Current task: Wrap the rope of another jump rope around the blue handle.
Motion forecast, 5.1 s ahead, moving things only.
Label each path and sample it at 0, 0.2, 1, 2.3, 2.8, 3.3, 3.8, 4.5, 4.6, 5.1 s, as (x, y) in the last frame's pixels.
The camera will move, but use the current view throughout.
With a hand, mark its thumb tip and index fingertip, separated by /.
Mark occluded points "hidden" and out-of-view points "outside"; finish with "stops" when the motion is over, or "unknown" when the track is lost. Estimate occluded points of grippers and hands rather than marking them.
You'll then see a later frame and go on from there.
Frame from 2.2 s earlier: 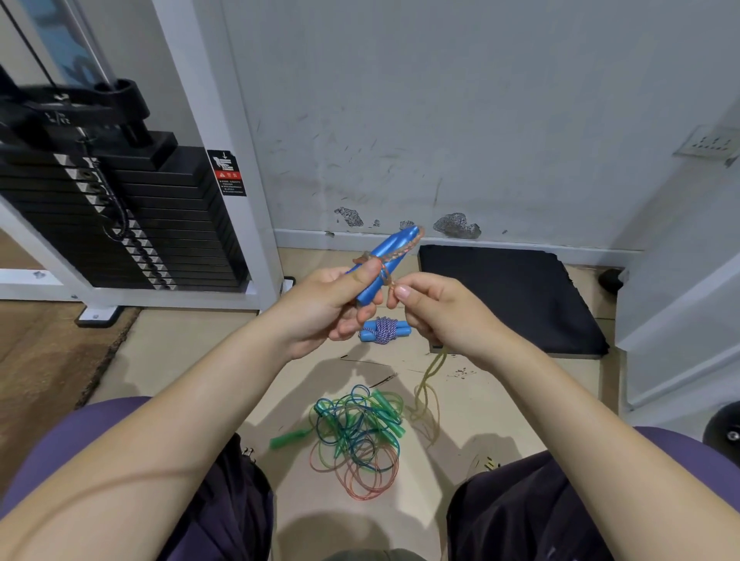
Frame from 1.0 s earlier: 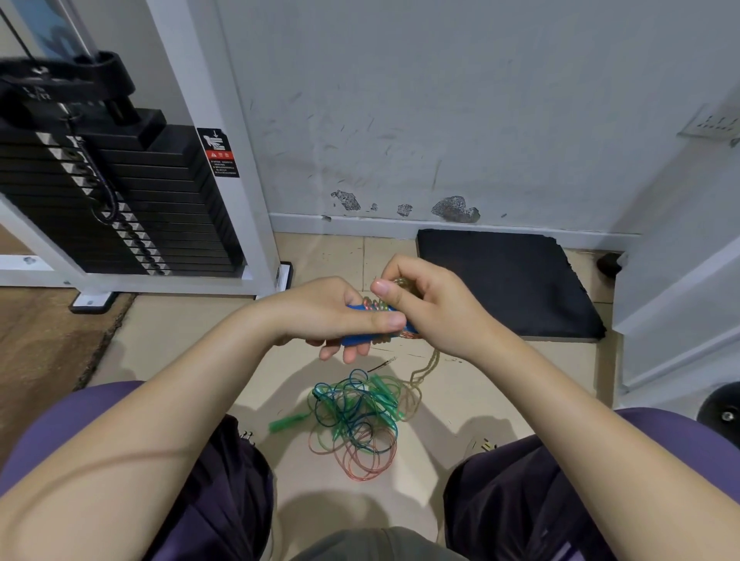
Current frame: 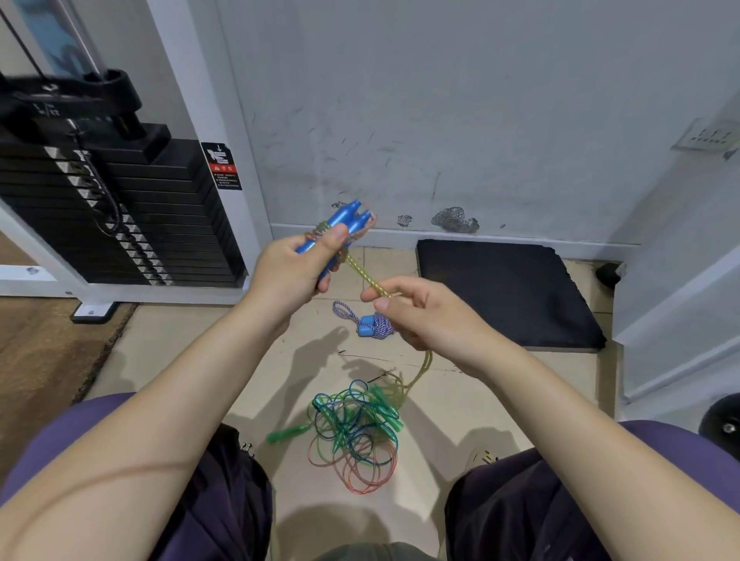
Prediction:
blue-handled jump rope with yellow-orange cord: (331, 238) (346, 263) (387, 324) (343, 255) (397, 321) (389, 331) (379, 295) (353, 260) (343, 261) (399, 328)
left hand: (343, 223)/(339, 259) (368, 254)/(348, 289) (404, 332)/(376, 345) (358, 258)/(343, 282) (403, 336)/(377, 346) (418, 331)/(368, 353) (397, 302)/(377, 316) (367, 261)/(350, 270) (360, 265)/(340, 272) (409, 343)/(396, 333)
right hand: (378, 299)/(365, 301) (380, 291)/(394, 311) (378, 304)/(404, 307) (389, 289)/(412, 311) (389, 271)/(399, 290) (372, 281)/(380, 298) (386, 277)/(382, 279) (382, 303)/(400, 314) (386, 303)/(408, 314) (400, 266)/(404, 285)

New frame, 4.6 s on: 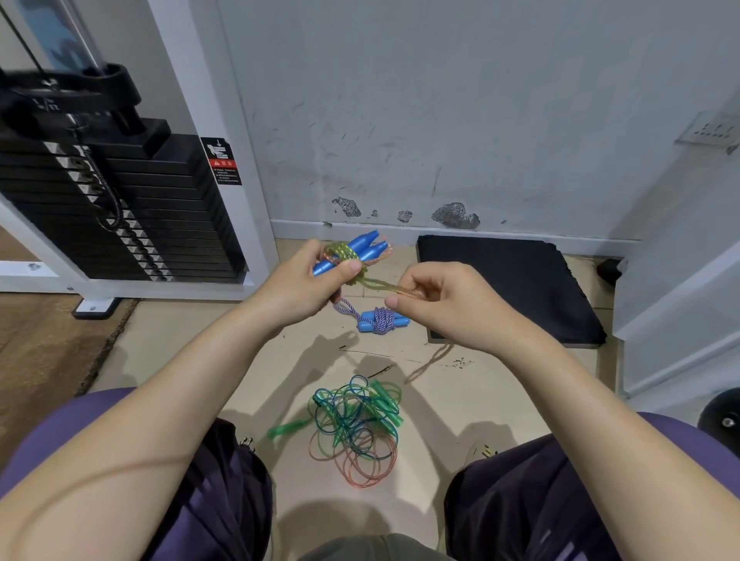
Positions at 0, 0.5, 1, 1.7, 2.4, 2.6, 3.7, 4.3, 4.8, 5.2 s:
blue-handled jump rope with yellow-orange cord: (342, 256) (398, 322) (388, 311) (377, 300) (342, 255) (337, 253) (381, 314) (326, 242) (281, 228) (322, 253)
left hand: (359, 259)/(340, 267) (408, 336)/(395, 327) (412, 328)/(395, 317) (403, 312)/(390, 272) (372, 266)/(363, 254) (364, 258)/(355, 253) (406, 321)/(397, 292) (354, 243)/(342, 233) (309, 218)/(291, 221) (350, 248)/(333, 249)
right hand: (385, 297)/(407, 308) (399, 260)/(403, 279) (393, 269)/(408, 292) (394, 266)/(389, 289) (392, 279)/(388, 300) (389, 281)/(394, 301) (386, 283)/(403, 292) (382, 296)/(385, 311) (400, 269)/(402, 286) (443, 236)/(404, 244)

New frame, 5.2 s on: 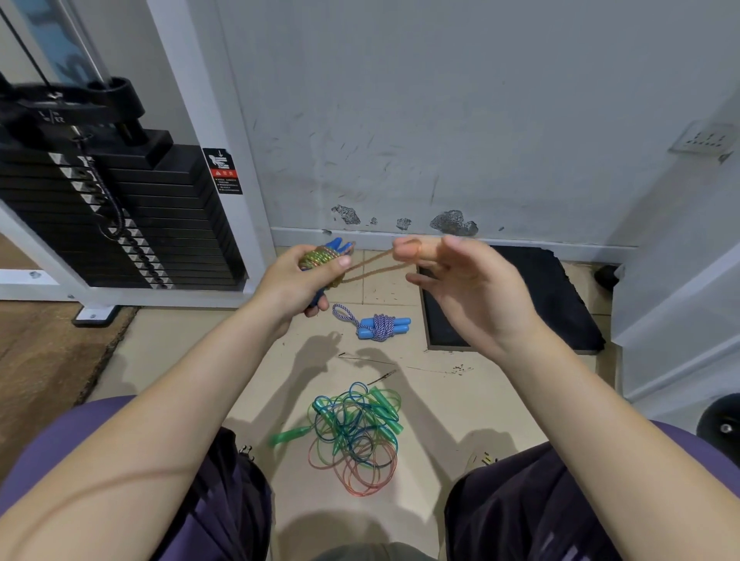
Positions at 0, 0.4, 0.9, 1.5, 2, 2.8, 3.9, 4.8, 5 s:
blue-handled jump rope with yellow-orange cord: (321, 261) (374, 310) (398, 334) (379, 335) (354, 309) (354, 322) (339, 324) (338, 306) (341, 311)
left hand: (349, 257)/(332, 257) (400, 327)/(385, 307) (423, 364)/(416, 347) (413, 346)/(401, 335) (386, 309)/(384, 305) (384, 328)/(382, 322) (368, 319)/(373, 322) (367, 293)/(373, 295) (373, 303)/(375, 302)
right hand: (440, 244)/(402, 252) (411, 268)/(405, 232) (404, 279)/(402, 270) (400, 284)/(429, 265) (411, 280)/(401, 277) (410, 265)/(406, 257) (417, 270)/(401, 264) (412, 303)/(402, 288) (405, 317)/(400, 308)

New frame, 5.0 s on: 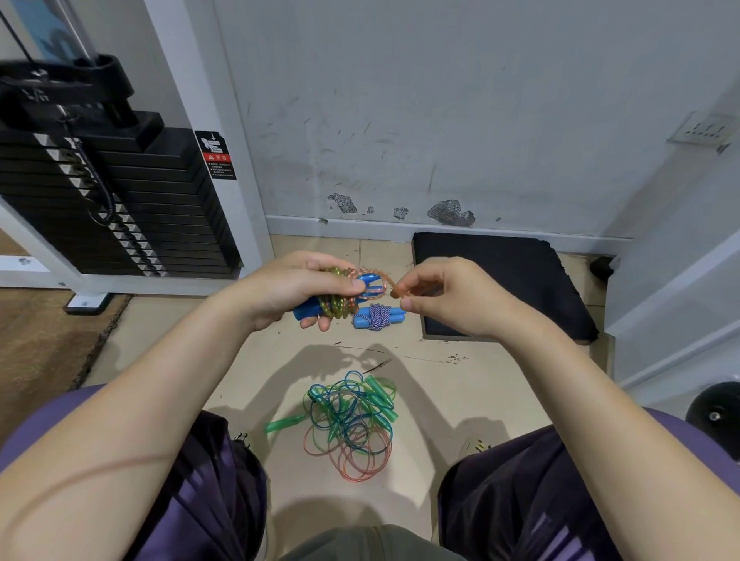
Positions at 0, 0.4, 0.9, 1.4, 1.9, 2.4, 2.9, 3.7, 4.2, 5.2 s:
blue-handled jump rope with yellow-orange cord: (336, 297) (344, 297) (349, 290) (351, 293) (360, 292) (349, 289) (350, 343) (348, 342) (415, 314) (369, 286)
left hand: (368, 289)/(370, 289) (373, 297)/(371, 292) (379, 285)/(377, 280) (381, 299)/(381, 286) (384, 289)/(393, 278) (375, 285)/(378, 281) (389, 348)/(394, 332) (396, 324)/(379, 338) (370, 313)/(374, 308) (388, 271)/(391, 279)
right hand: (401, 304)/(396, 295) (394, 291)/(395, 282) (388, 277)/(395, 278) (383, 294)/(398, 280) (393, 275)/(384, 288) (422, 251)/(433, 253) (389, 252)/(406, 270) (426, 229)/(453, 258) (473, 207)/(477, 240) (385, 250)/(383, 263)

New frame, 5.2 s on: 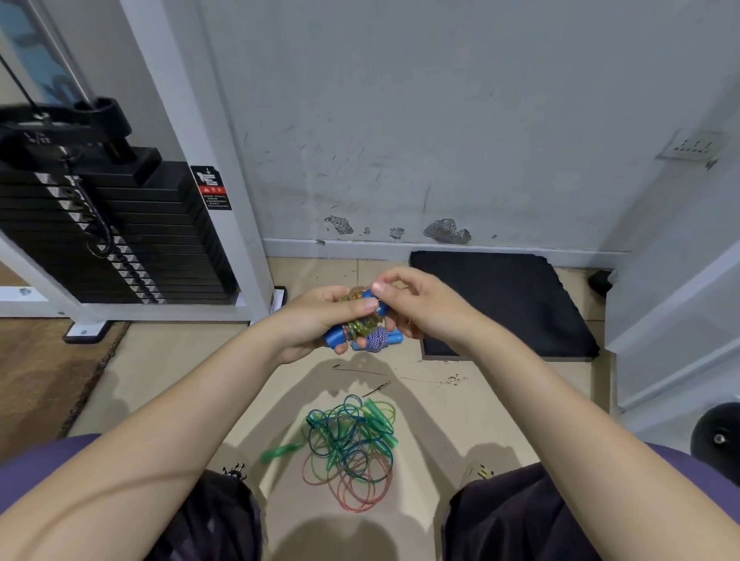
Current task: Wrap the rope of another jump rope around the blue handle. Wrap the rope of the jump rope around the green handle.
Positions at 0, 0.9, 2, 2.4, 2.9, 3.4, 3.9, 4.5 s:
blue-handled jump rope with yellow-orange cord: (360, 319) (306, 384) stops
green-handled jump rope with blue cord: (350, 437) (350, 437) (345, 399) (344, 378) (334, 387) (347, 351) (334, 344) (332, 338)
green-handled jump rope with green cord: (345, 429) (345, 429) (334, 406) (312, 419) (320, 437) (321, 527) stops
left hand: (378, 304)/(382, 309) (357, 364)/(345, 353) (364, 344)/(348, 354) (341, 307)/(351, 311) (358, 319)/(368, 323) (382, 361)/(391, 322) (357, 341)/(327, 355) (353, 315)/(352, 331)
right hand: (374, 283)/(373, 295) (382, 358)/(400, 348) (364, 344)/(375, 352) (396, 301)/(392, 290) (368, 338)/(366, 328) (410, 277)/(402, 284) (372, 327)/(405, 306) (376, 359)/(379, 303)

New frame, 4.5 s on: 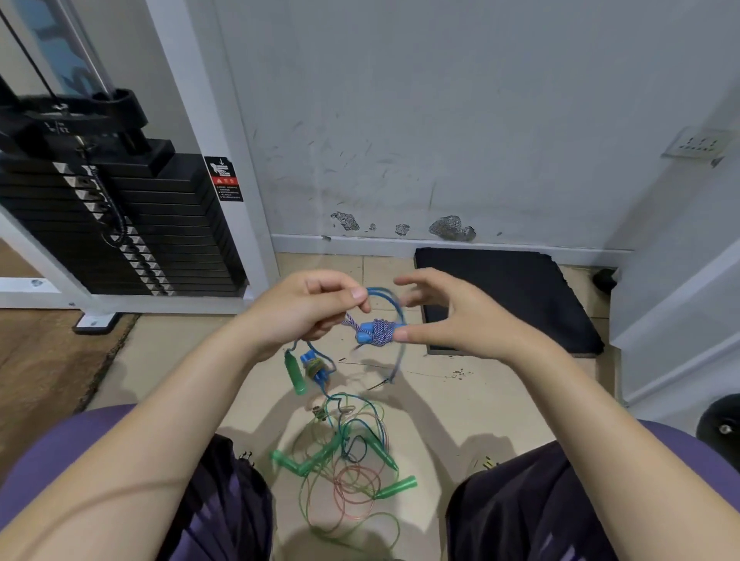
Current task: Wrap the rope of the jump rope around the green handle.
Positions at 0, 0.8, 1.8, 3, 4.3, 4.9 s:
green-handled jump rope with blue cord: (347, 318) (325, 279) (354, 324) (355, 327) (368, 346) (364, 339)
left hand: (368, 295)/(367, 311) (328, 266)/(339, 280) (369, 291)/(384, 308) (382, 283)/(381, 292) (383, 318)/(385, 341) (383, 319)/(381, 337)
right hand: (391, 339)/(392, 287) (442, 265)/(442, 273) (404, 292)/(408, 288) (371, 349)/(368, 350) (407, 302)/(412, 304) (384, 336)/(397, 312)

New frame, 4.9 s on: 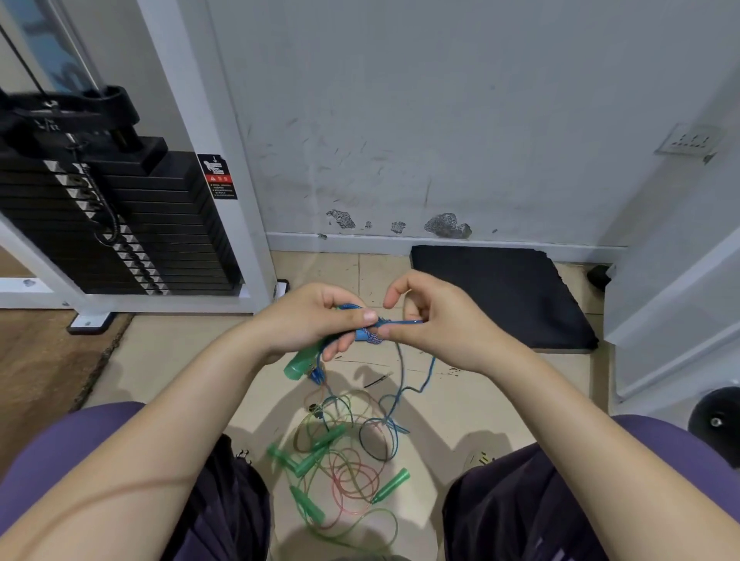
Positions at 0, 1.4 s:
left hand: (377, 315)/(376, 333) (353, 316)/(350, 337)
right hand: (379, 333)/(391, 308) (439, 265)/(434, 267)

